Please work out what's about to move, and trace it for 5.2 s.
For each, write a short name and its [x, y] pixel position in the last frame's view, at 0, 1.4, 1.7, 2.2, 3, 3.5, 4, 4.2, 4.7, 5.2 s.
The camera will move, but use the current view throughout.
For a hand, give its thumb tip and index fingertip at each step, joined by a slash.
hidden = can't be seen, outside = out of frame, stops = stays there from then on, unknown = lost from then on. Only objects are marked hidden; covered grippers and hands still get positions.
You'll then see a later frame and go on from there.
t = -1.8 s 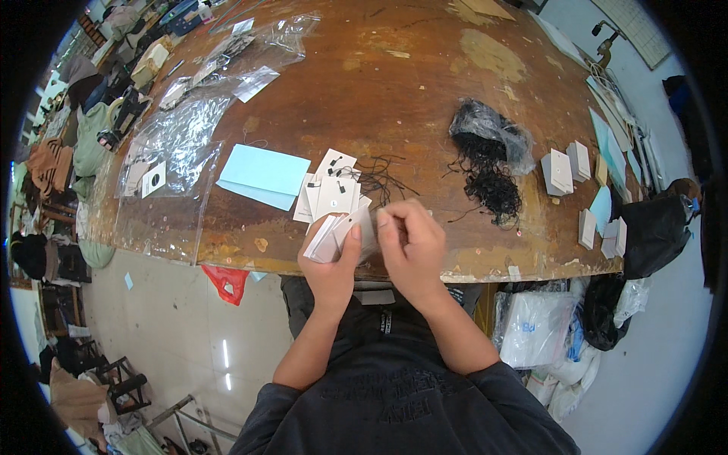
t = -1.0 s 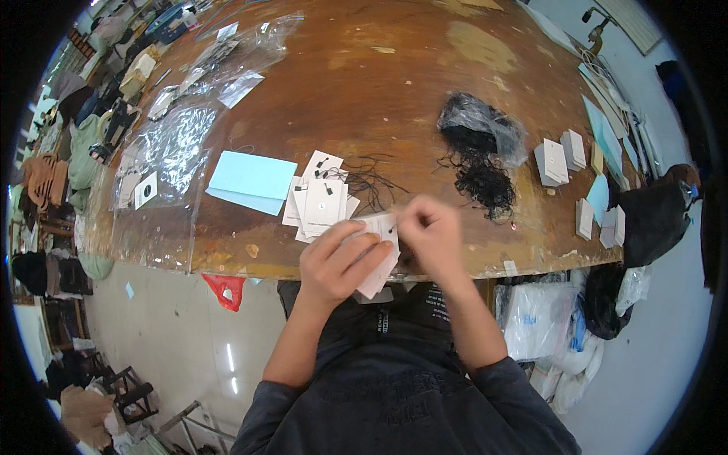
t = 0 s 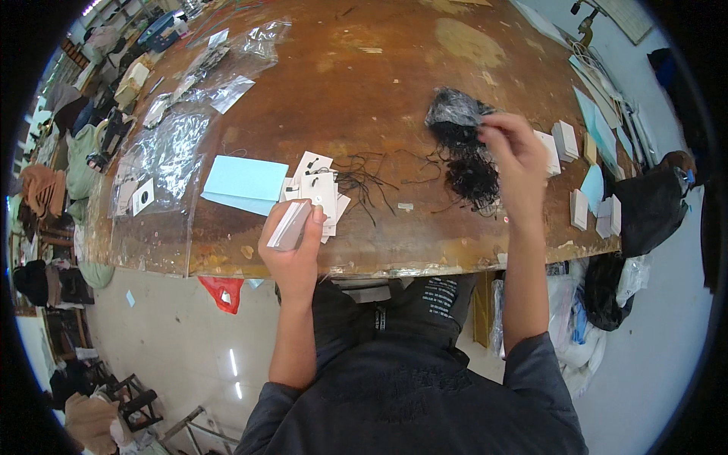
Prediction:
stack of white hang tags: [289, 225] [307, 227] [307, 233] [314, 240] [248, 202] [333, 242] [304, 236] [302, 238] [297, 239] [309, 255]
white hang tag with black string: hidden [346, 221] [339, 215] [341, 210] [304, 191] stops
white hang tag with black string: hidden hidden hidden hidden hidden hidden [340, 225] [333, 222] [328, 217] [330, 210]
left hand: [316, 212]/[308, 207] [327, 214]/[323, 199] [327, 222]/[323, 206] [338, 229]/[329, 217] [259, 188]/[259, 177] [324, 228]/[341, 206] [325, 223]/[327, 210] [321, 226]/[318, 213] [316, 224]/[308, 213] [327, 236]/[317, 225]
right hand: [493, 129]/[490, 121] [392, 205]/[394, 209] [354, 212]/[354, 210] [342, 215]/[343, 213] [418, 189]/[413, 176] [376, 225]/[372, 212] [362, 219]/[364, 213] [349, 219]/[346, 211] [336, 230]/[337, 226] [332, 219]/[332, 217]

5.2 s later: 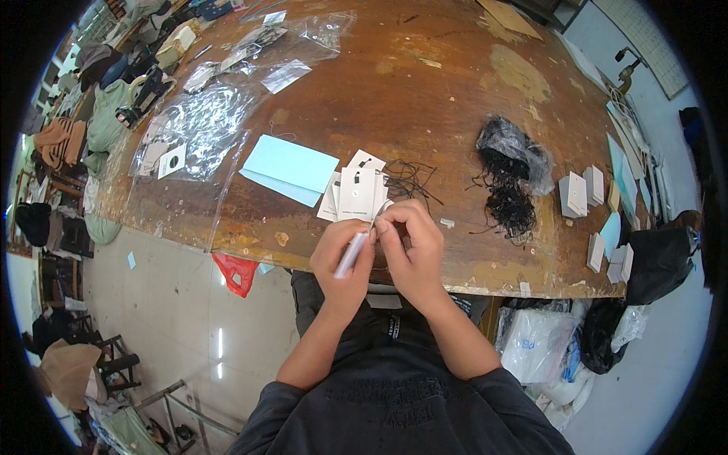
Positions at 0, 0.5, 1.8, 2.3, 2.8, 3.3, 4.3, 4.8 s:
stack of white hang tags: [350, 254] [359, 223] [370, 239] [353, 229] [350, 241] [378, 260] [412, 250] [382, 233]
white hang tag with black string: [381, 213] [395, 207] [353, 193] [353, 193] [353, 193] [353, 193] hidden hidden
white hang tag with black string: hidden hidden hidden [396, 231] [387, 219] [392, 222] [368, 197] [368, 197]
left hand: [371, 238]/[365, 225] [383, 220]/[374, 204] [371, 224]/[377, 207] [377, 221]/[375, 207] [381, 230]/[372, 217] [385, 238]/[386, 226] [424, 238]/[429, 227] [383, 214]/[386, 198]
right hand: [382, 222]/[383, 220] [487, 188]/[492, 199] [412, 230]/[410, 220] [439, 228]/[442, 235] [396, 222]/[399, 220] [394, 226]/[399, 227] [434, 218]/[435, 209] [504, 217]/[503, 236]

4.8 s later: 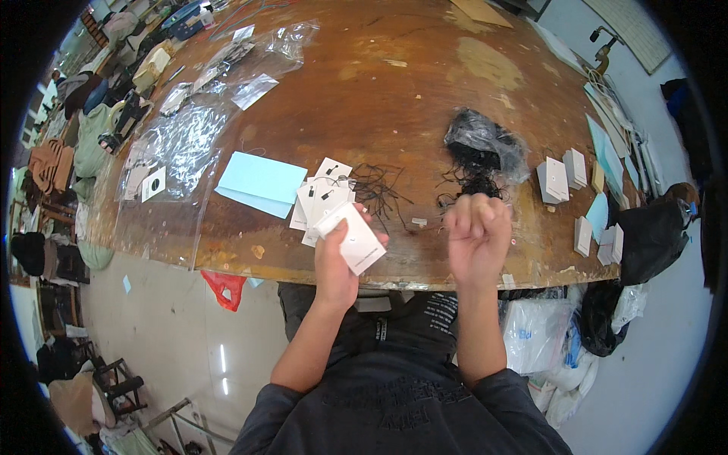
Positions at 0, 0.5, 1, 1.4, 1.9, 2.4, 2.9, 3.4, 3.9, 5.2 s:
stack of white hang tags: [353, 238] [322, 236] [320, 241] [340, 260] [301, 201] [298, 219] [309, 229] [327, 238] [361, 239] [326, 252]
tangled bunch of black strings: [479, 189] [479, 189] [479, 189] [479, 189] [479, 189] [464, 208] [451, 174] [457, 184] stops
white hang tag with black string: hidden [355, 231] [353, 223] [363, 216] [333, 206] stops
left hand: [352, 219]/[355, 203] [343, 227]/[342, 213] [344, 228]/[337, 217] [358, 240]/[353, 228] [326, 199]/[316, 191] [317, 208]/[310, 203] [331, 217]/[326, 211] [354, 227]/[353, 216] [363, 223]/[363, 210] [354, 239]/[346, 228]
right hand: [472, 211]/[474, 230] [375, 226]/[372, 224] [366, 230]/[370, 227] [366, 223]/[368, 222] [463, 179]/[467, 178] [477, 188]/[474, 182] [487, 173]/[491, 160] [530, 168]/[533, 160] [409, 223]/[410, 212] [370, 230]/[373, 229]

